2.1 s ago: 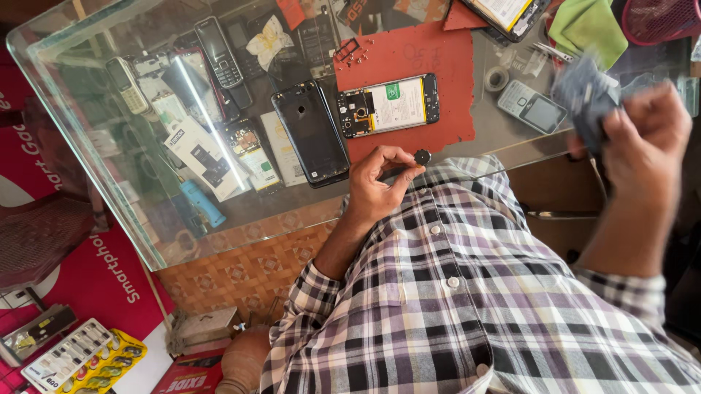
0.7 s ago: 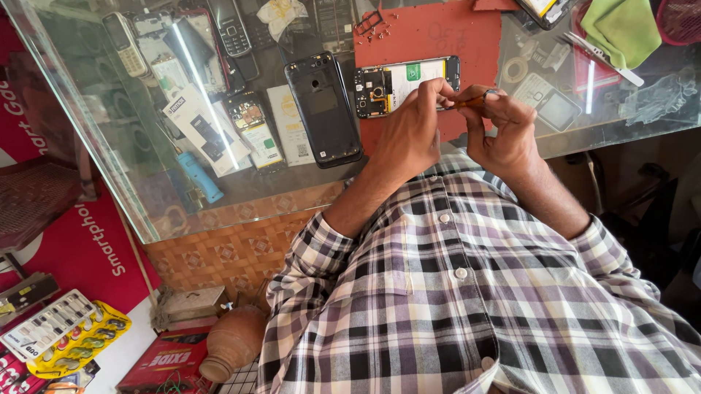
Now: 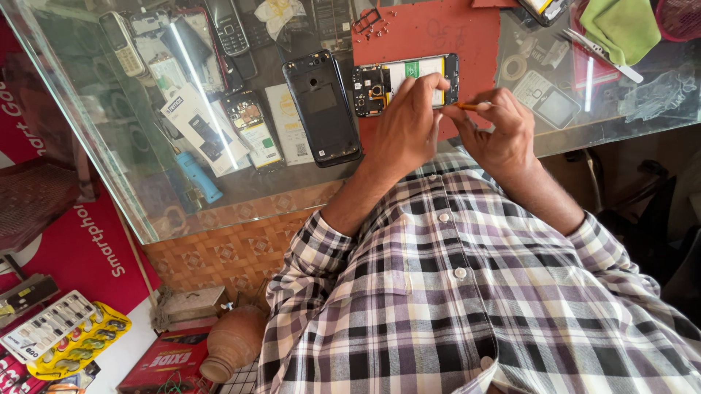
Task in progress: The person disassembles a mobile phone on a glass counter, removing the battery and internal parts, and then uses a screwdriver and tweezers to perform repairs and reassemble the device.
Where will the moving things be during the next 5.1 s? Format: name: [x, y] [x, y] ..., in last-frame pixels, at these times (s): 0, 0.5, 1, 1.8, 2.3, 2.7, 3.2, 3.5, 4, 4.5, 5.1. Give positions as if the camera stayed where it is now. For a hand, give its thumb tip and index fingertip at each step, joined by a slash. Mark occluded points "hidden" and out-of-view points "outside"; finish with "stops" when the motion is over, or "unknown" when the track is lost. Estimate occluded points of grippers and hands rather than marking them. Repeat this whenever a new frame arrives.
black smartphone: [405, 84] [419, 83] [423, 83] [428, 82] [439, 97] [428, 91] [451, 62] [458, 62] [484, 60] [434, 108] [442, 128]
phone back cover: [322, 106] [322, 106] [322, 106] [322, 106] [322, 106] [322, 106] [313, 121] [330, 139] [390, 122] hidden hidden
orange screwdriver: [468, 106] [465, 105] [466, 106] [460, 103] [525, 21] [539, 42] stops
left hand: [439, 113]/[442, 80] [441, 110]/[433, 52] [442, 109]/[433, 51] [440, 113]/[436, 57] [443, 121]/[453, 76] [331, 79]/[292, 73] [281, 96]/[271, 92] [318, 107]/[302, 87] [370, 101]/[362, 79] [388, 120]/[381, 65] [395, 117]/[402, 84]
right hand: [449, 108]/[481, 97] [436, 104]/[485, 92] [440, 108]/[481, 95] [451, 122]/[476, 104] [520, 64]/[513, 27] [457, 94]/[452, 81] [486, 96]/[492, 81] [494, 93]/[501, 78] [512, 101]/[530, 83] [491, 141]/[457, 119] [468, 178]/[445, 128]

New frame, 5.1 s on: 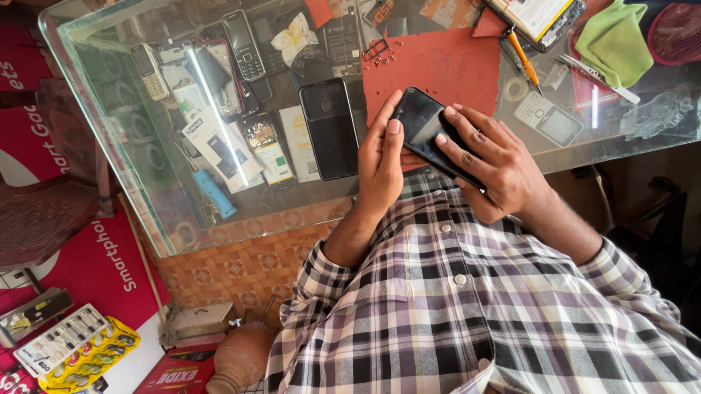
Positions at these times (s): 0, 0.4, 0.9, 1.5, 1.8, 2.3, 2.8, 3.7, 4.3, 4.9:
black smartphone: [438, 137] [443, 141] [461, 169] [459, 179] [461, 180] [448, 210] [449, 216] [454, 213] stops
metal tweezers: [601, 79] [601, 79] [601, 79] [601, 79] [601, 79] [601, 79] [601, 79] [601, 79] [575, 61] [609, 76]
green cloth: [614, 43] [614, 43] [614, 43] [614, 43] [614, 43] [614, 43] [614, 43] [614, 43] [602, 47] [467, 148]
left hand: [394, 127]/[400, 98] [408, 132]/[417, 106] [452, 185]/[456, 158] [453, 189]/[448, 159] [449, 192]/[446, 166] [429, 196]/[438, 195] [438, 197]/[425, 197] [434, 195]/[418, 190] stops
right hand: [464, 183]/[440, 136] [453, 170]/[464, 107] [480, 163]/[490, 153] [466, 169]/[479, 164] [463, 187]/[472, 167] [464, 195]/[461, 183] [470, 210]/[464, 194] [482, 213]/[469, 188] [596, 90]/[596, 80] [625, 69]/[624, 58]

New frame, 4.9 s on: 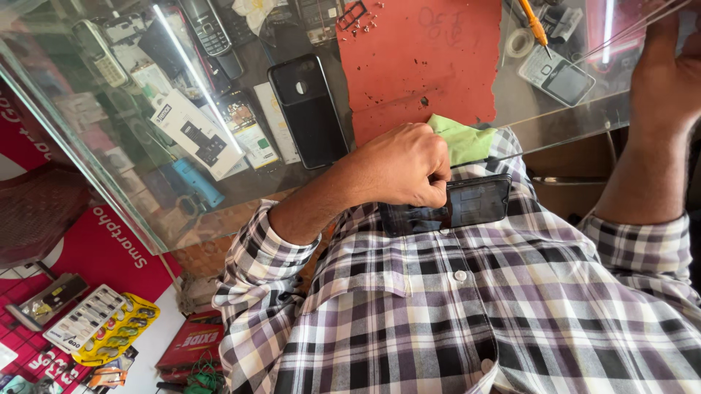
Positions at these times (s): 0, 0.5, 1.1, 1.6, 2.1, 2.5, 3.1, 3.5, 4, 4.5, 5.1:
metal tweezers: [633, 28] [473, 52] [476, 8] [509, 47] [578, 126] [573, 168] [550, 177] [539, 217] [562, 174] [548, 182] [546, 216]
left hand: [425, 189]/[411, 186] [425, 191]/[415, 190] [423, 185]/[406, 182] [425, 187]/[409, 186] [430, 190]/[416, 188] [436, 190]/[420, 186] [438, 188]/[422, 186] [438, 187]/[420, 185] [442, 190]/[425, 187] [445, 190]/[427, 186] [457, 181]/[437, 195]
right hand: [654, 19]/[653, 4] [494, 84]/[516, 63] [495, 44]/[492, 14] [520, 58]/[506, 52] [558, 138]/[555, 114] [515, 177]/[545, 162] [498, 176]/[531, 165] [486, 201]/[522, 191] [506, 172]/[537, 162] [498, 181]/[525, 169] [489, 201]/[528, 194]

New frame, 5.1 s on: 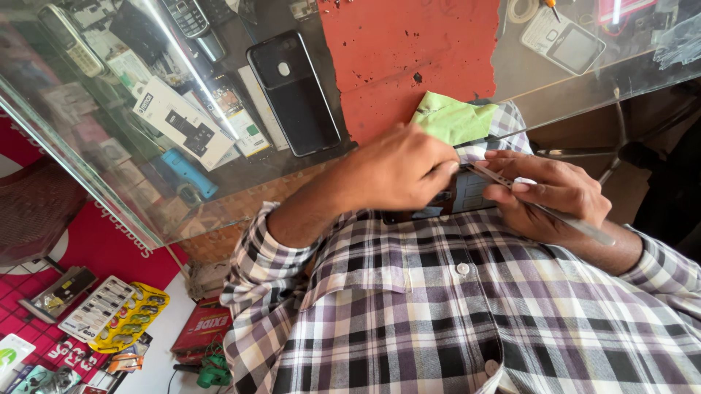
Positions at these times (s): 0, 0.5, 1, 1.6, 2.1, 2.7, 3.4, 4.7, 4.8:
black smartphone: [453, 197] [466, 176] [475, 146] [483, 168] [474, 184] [489, 190] [475, 196] [421, 141] [420, 145]
metal tweezers: [541, 205] [597, 113] [664, 2] stops
left hand: [451, 167]/[430, 182] [460, 197]/[445, 182] [464, 165]/[451, 152] [458, 194]/[469, 162] [455, 206]/[460, 180] [467, 219]/[474, 189] [457, 217]/[456, 195] [434, 167]/[454, 141] [444, 166]/[462, 141]
right hand: [484, 187]/[524, 180] [629, 39]/[651, 35] [503, 143]/[516, 121] [518, 164]/[530, 149] [526, 173]/[506, 175] [517, 196]/[539, 181] [499, 186]/[522, 172] [463, 169]/[476, 154] [468, 160]/[480, 155]

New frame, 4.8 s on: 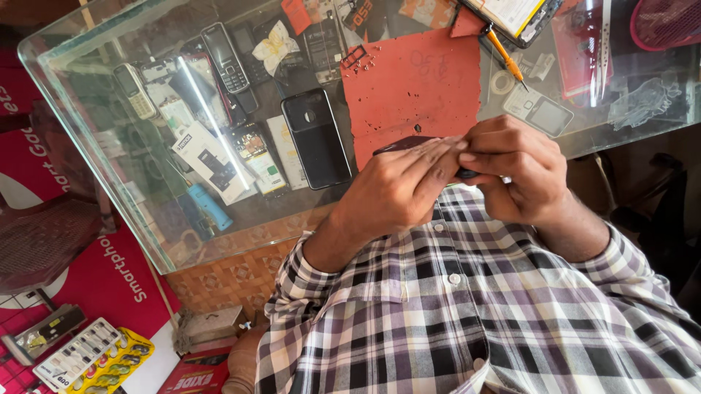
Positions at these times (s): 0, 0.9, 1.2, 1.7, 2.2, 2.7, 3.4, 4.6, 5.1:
black smartphone: [422, 148] [449, 148] [449, 143] [443, 139] [427, 143] [442, 143] [340, 80] [239, 112] [247, 124]
orange screwdriver: [506, 57] [506, 57] [506, 57] [506, 57] [506, 57] [506, 57] hidden [524, 49] [469, 88]
left hand: [441, 170]/[456, 147] [439, 163]/[435, 140] [417, 164]/[428, 135] [419, 156]/[426, 131] [424, 153]/[430, 132] [431, 154]/[434, 130] [345, 97]/[341, 81] [228, 113]/[224, 110] [288, 143]/[252, 129]
right hand: [462, 160]/[471, 153] [463, 154]/[471, 149] [479, 125]/[494, 129] [453, 141]/[465, 128] [449, 152]/[465, 123] [452, 138]/[460, 125] [482, 31]/outside [524, 50]/[534, 49] [459, 68]/[465, 56]

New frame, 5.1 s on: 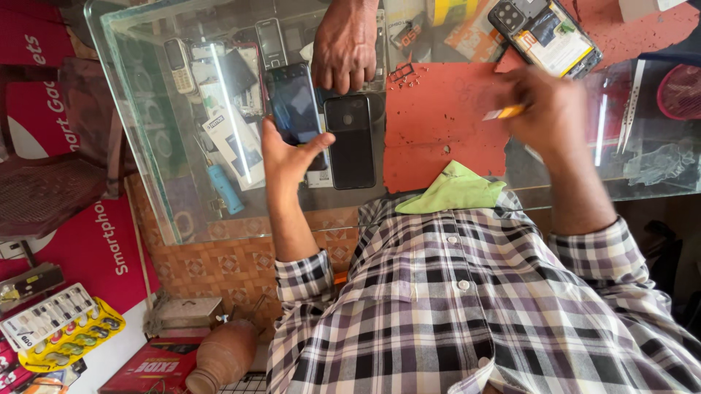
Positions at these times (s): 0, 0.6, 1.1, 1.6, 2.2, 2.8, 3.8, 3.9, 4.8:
black smartphone: [292, 104] [323, 152] [354, 151] stops
orange screwdriver: [507, 112] [430, 115] [478, 113] [530, 110] stops
black SIM tray: hidden hidden hidden hidden hidden hidden [474, 156] [480, 157] [475, 184]
left hand: [325, 131]/[292, 112] [344, 179]/[317, 144] [358, 179]/[332, 135] [354, 137]/[331, 118] [341, 62]/[332, 56] [359, 102]/[363, 97] [459, 172]/[460, 153] [462, 175]/[464, 154] [465, 206]/[462, 180]
right hand: [500, 92]/[508, 82] [437, 125]/[440, 111] [480, 104]/[485, 94] [367, 49]/[360, 36] [364, 44]/[362, 34] [434, 98]/[439, 92] [509, 173]/[516, 149] [514, 168]/[519, 162] [513, 188]/[512, 173]

